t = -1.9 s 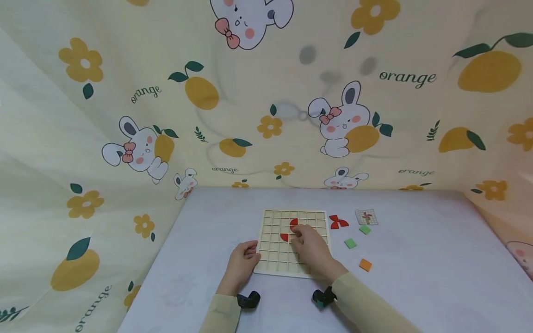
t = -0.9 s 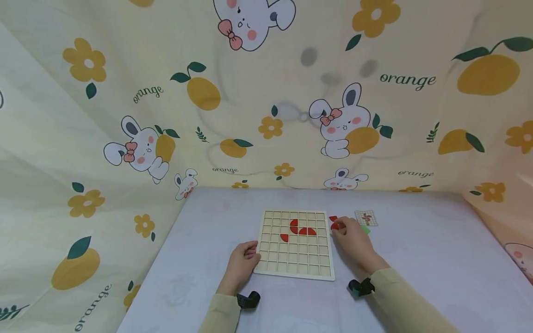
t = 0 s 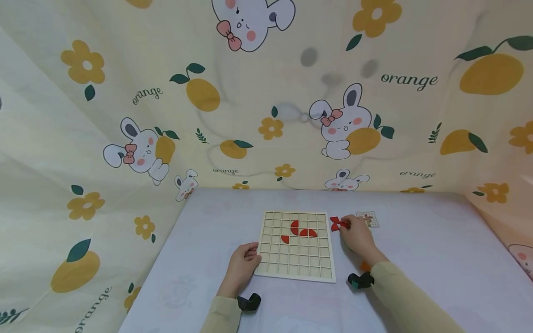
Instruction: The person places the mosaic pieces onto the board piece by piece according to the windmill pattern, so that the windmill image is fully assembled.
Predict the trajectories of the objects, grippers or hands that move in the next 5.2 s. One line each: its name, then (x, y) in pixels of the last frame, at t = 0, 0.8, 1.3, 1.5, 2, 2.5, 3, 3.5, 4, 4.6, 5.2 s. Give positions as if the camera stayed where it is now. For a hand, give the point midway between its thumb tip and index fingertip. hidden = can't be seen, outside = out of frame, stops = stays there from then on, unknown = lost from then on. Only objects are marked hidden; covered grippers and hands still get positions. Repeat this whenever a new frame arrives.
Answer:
red quarter-circle tile: (345, 224) (344, 227) (347, 230) (343, 230) (307, 233) (294, 238) stops
right hand: (346, 224) (348, 230) (347, 233) (345, 233) (312, 234) (298, 237) (297, 239) (299, 239) (298, 239) (315, 230) (335, 225)

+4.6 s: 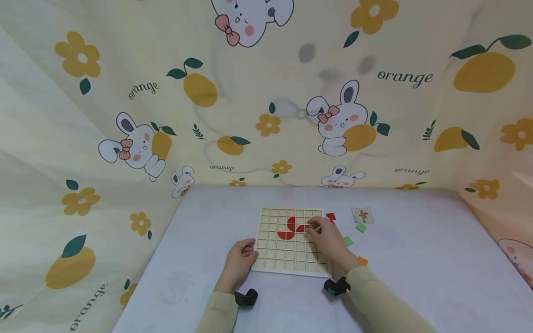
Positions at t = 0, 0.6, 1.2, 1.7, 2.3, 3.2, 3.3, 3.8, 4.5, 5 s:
red quarter-circle tile: (331, 224) (331, 224) (332, 223) (333, 221) (333, 221) (334, 223) (335, 223) (317, 228) (301, 232) (301, 234)
right hand: (311, 226) (332, 221) (335, 222) (335, 224) (336, 224) (336, 227) (338, 228) (319, 226) (304, 235) (305, 236)

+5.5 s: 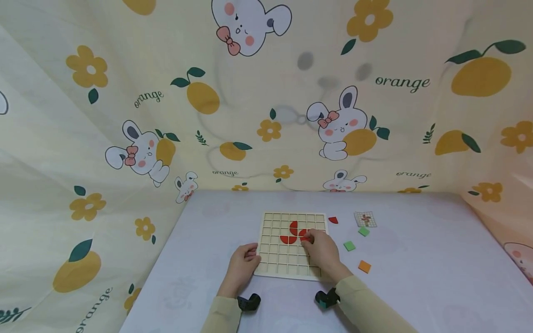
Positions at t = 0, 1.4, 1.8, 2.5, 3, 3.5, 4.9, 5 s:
right hand: (307, 241) (306, 242) (307, 243) (309, 244) (327, 226) (336, 219) stops

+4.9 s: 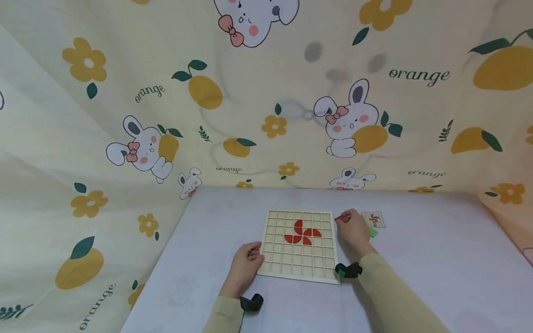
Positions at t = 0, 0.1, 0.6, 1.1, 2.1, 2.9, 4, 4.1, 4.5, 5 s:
red quarter-circle tile: (341, 218) (340, 219) (341, 222) (321, 237) (306, 250) stops
right hand: (345, 219) (344, 220) (345, 224) (325, 237) (310, 251) (312, 248) (330, 240) (339, 238) (358, 242) (358, 245)

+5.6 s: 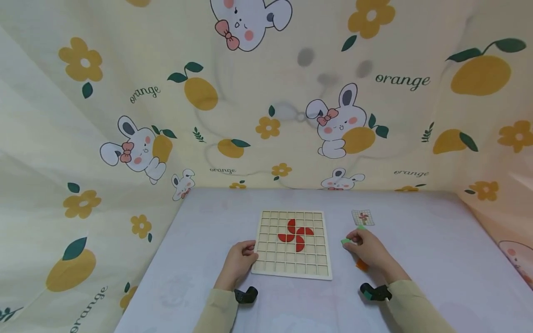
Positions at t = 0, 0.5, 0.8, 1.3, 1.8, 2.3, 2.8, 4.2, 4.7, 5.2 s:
green square tile: (346, 241) (346, 242) (346, 242) (337, 240) (308, 240) (294, 246) stops
right hand: (350, 242) (352, 243) (353, 243) (345, 239) (315, 240) (300, 245) (298, 247) (295, 248) (324, 238) (357, 252)

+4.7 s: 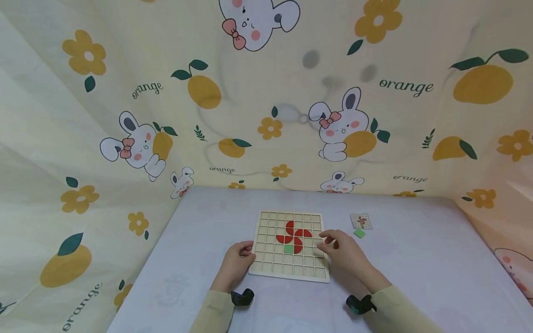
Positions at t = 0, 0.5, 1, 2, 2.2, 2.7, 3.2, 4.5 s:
orange square tile: (360, 268) (360, 268) (358, 267) (356, 266) (354, 266) (337, 254) (302, 251) (289, 258)
right hand: (323, 241) (355, 255) (362, 263) (358, 266) (355, 266) (338, 255) (304, 252) (291, 259)

